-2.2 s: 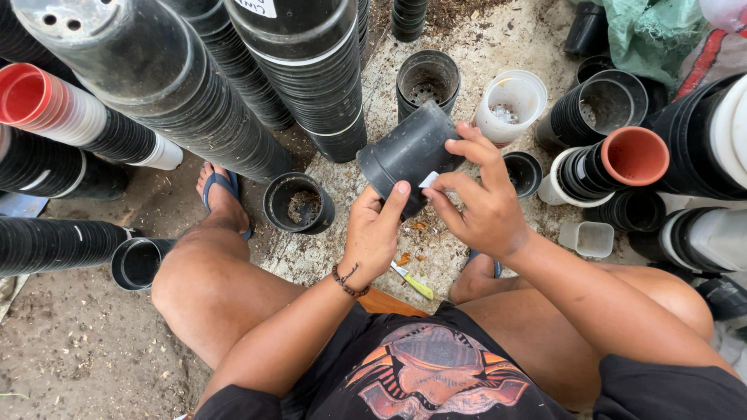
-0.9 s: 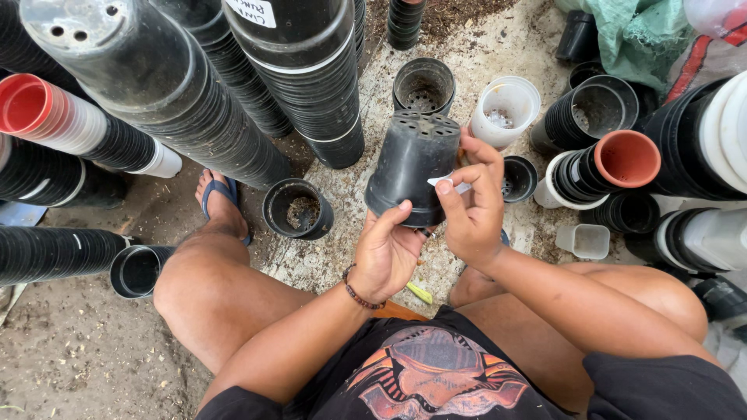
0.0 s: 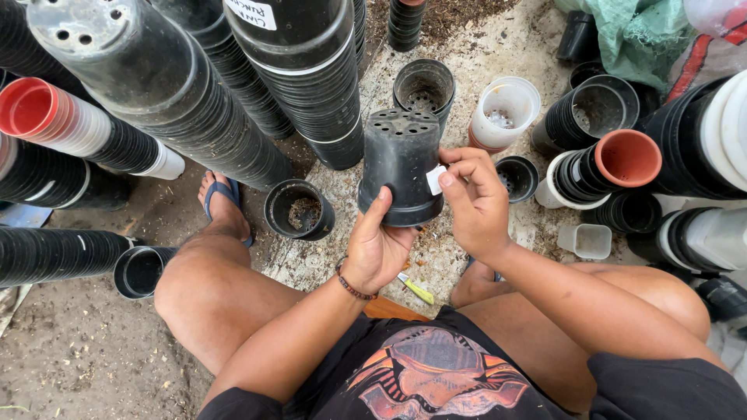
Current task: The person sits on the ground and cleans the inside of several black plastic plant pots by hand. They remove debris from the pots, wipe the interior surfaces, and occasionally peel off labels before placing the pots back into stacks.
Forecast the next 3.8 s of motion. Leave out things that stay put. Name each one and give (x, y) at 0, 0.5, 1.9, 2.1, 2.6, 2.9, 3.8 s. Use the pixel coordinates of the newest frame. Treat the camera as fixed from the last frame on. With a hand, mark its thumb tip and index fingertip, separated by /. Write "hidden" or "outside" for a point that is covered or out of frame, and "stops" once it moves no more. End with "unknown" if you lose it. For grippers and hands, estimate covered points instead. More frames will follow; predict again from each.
black plastic pot with drainage holes: (402, 167) (372, 146) (391, 157) stops
small white sticker label: (437, 178) (458, 176) hidden hidden hidden (467, 198) (459, 196)
left hand: (385, 189)/(403, 171) (351, 174)/(378, 156) (381, 197)/(379, 164) (377, 194)/(372, 161) (380, 196)/(371, 163) (378, 196)/(368, 161) (388, 204)/(379, 167)
right hand: (445, 178)/(444, 178) (472, 169)/(464, 169) (438, 185)/(444, 182) (450, 183)/(463, 170) (448, 182)/(445, 176) (439, 192)/(442, 182) (430, 185)/(436, 184)

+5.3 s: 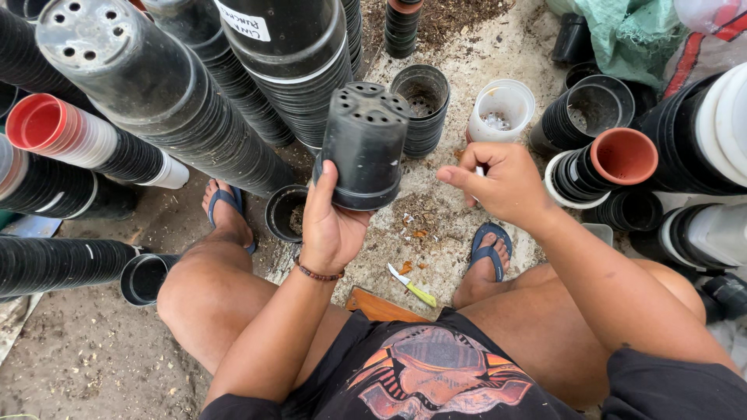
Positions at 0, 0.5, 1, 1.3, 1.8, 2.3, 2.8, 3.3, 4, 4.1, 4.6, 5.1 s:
black plastic pot with drainage holes: (363, 145) (376, 164) (380, 179) (381, 182) (388, 162) (455, 165) (447, 206) (428, 175) (63, 306) (103, 300) (157, 286) (157, 286)
left hand: (323, 167)/(346, 148) (328, 168)/(345, 152) (328, 167)/(355, 156) (329, 168)/(358, 156) (361, 172)/(372, 164) (405, 213)/(403, 203) (422, 220)/(423, 222) (342, 181)/(379, 172) (77, 317)/(76, 314) (115, 314)/(117, 307) (166, 296)/(151, 296) (135, 249)/(110, 232)
right hand: (448, 172)/(465, 184) (428, 216)/(420, 212) (418, 215)/(425, 219) (418, 224)/(434, 219) (435, 183)/(442, 122) (473, 136)/(460, 119) (453, 216)/(442, 173) (413, 223)/(413, 178) (382, 222)/(369, 203) (369, 234)/(355, 216) (313, 258)/(296, 245) (315, 252)/(312, 252)

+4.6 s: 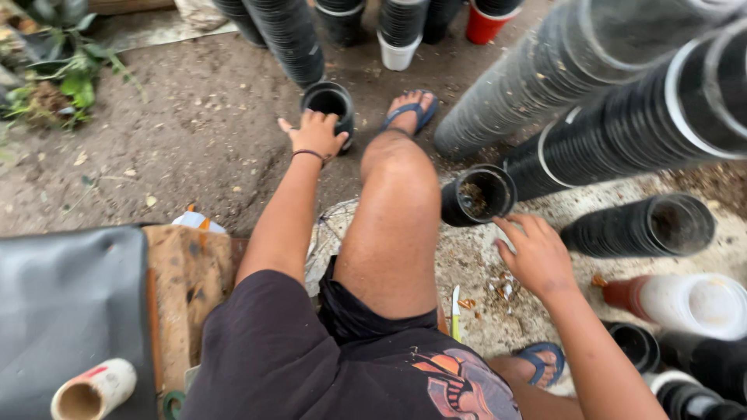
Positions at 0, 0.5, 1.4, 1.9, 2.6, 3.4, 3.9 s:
black plastic pot with soil residue: (480, 195) (480, 195) (493, 201) (494, 201) (491, 210) (492, 207) (561, 202)
left hand: (346, 132)/(335, 118) (445, 103)/(443, 71) (490, 229)/(493, 174) (489, 219)/(489, 173) (485, 224)/(489, 179) (496, 239)/(492, 176) (529, 226)/(542, 199)
right hand: (496, 243)/(496, 220) (486, 235)/(483, 232) (477, 228)/(486, 228) (476, 228)/(483, 229) (472, 226)/(480, 229) (492, 225)/(499, 228) (581, 244)/(585, 217)

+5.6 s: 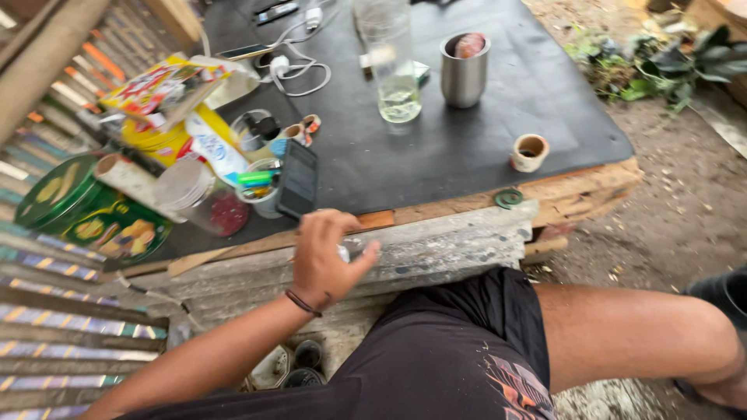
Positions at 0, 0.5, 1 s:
left hand: (376, 246)/(356, 227) (328, 189)/(277, 148) (303, 199)/(265, 139)

